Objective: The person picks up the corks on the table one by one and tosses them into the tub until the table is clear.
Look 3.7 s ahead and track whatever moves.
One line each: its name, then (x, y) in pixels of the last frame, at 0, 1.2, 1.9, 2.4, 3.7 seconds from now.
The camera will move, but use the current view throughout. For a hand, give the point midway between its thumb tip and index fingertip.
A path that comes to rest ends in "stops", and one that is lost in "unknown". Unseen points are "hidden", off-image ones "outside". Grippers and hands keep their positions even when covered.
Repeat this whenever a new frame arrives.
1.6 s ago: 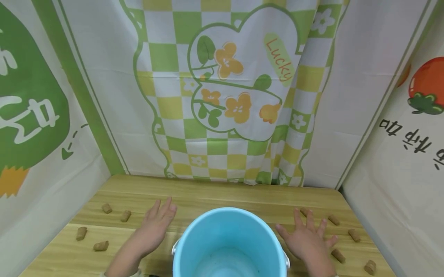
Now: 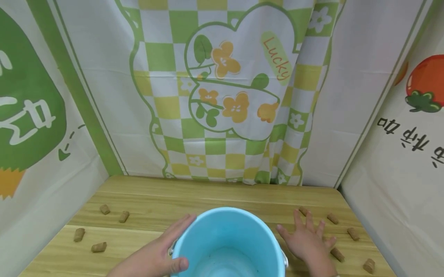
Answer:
left hand: (188, 232) (185, 237) stops

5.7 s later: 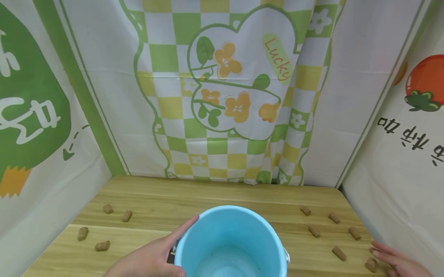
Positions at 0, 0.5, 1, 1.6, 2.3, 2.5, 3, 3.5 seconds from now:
brown cork: (371, 265) (371, 265) (371, 265) (368, 262) (364, 258) (364, 258) (363, 253) (365, 250)

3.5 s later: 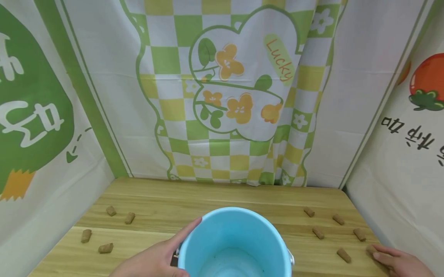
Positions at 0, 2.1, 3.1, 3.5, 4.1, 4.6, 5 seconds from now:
brown cork: (371, 252) (374, 236) (327, 209) (302, 214) (278, 227) (268, 232) (263, 234)
right hand: (361, 248) (368, 232) (321, 205) (297, 210) (273, 222) (262, 227) (259, 228)

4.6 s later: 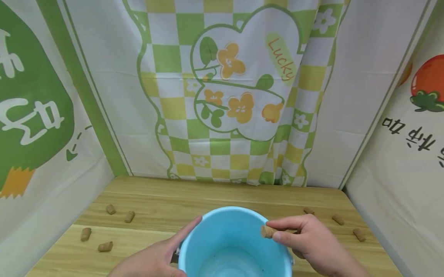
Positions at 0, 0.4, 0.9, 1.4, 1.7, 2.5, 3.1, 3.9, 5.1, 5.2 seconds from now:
brown cork: (268, 232) (264, 234) (263, 235) (262, 235) outside stops
right hand: (263, 227) (260, 228) (258, 229) (258, 230) (257, 225) (261, 223) (290, 209) (332, 205) unknown

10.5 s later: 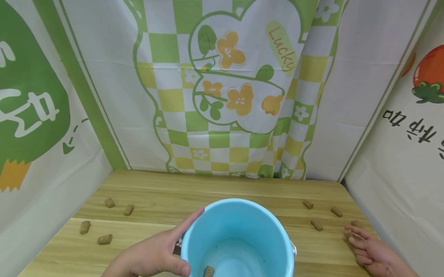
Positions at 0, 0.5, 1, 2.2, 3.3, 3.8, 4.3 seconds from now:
brown cork: (349, 234) (345, 224) (339, 214) (318, 200) (290, 206) (282, 214) (275, 214)
right hand: (338, 229) (335, 218) (331, 208) (311, 198) (282, 204) (270, 210) (264, 211)

